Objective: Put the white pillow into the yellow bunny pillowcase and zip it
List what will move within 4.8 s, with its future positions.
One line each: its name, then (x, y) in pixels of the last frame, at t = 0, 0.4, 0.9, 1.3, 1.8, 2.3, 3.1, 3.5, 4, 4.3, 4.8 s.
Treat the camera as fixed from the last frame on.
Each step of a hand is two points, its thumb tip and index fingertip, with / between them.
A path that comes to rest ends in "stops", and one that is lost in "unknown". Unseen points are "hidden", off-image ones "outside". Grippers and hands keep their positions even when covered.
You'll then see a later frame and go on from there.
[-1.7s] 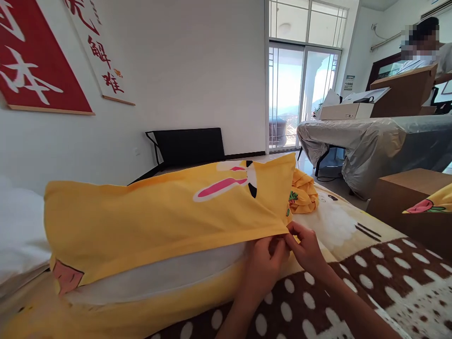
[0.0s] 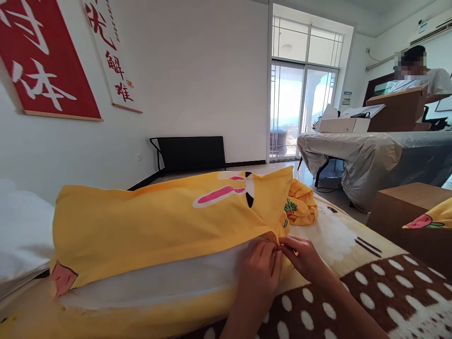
pillow in yellow bunny pillowcase: (175, 245) (174, 246) (175, 246) (180, 244) (182, 245) (183, 247) (191, 251) (176, 264) (187, 258) (195, 257) (198, 256)
left hand: (275, 254)/(278, 253) (271, 252)/(274, 255) (263, 254)/(269, 256) (247, 259)/(256, 251) (240, 263)/(249, 259) (184, 285)/(195, 276) (89, 287)/(94, 287) (77, 301)/(82, 311) (91, 305)/(92, 315) (85, 299)/(80, 312) (65, 304)/(64, 312)
right hand: (279, 247)/(276, 251) (278, 250)/(277, 256) (286, 240)/(284, 243) (286, 240)/(290, 244) (281, 239)/(296, 248) (279, 239)/(289, 252) (287, 239)/(286, 232) outside (119, 294)/(117, 300) (128, 290)/(122, 299) (124, 291)/(117, 301)

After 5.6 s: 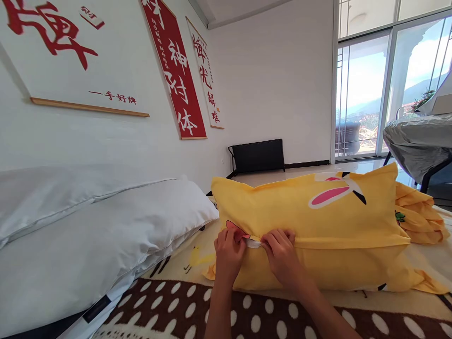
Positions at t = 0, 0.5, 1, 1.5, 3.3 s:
pillow in yellow bunny pillowcase: (307, 234) (307, 233) (306, 233) (306, 233) (293, 253)
left hand: (241, 238)/(241, 238) (240, 241)/(241, 242) (240, 239)/(241, 240) (239, 240)/(241, 241) (187, 255)/(192, 246)
right hand: (266, 240)/(263, 247) (267, 241)/(264, 247) (268, 241)/(265, 247) (266, 241)/(264, 248) outside

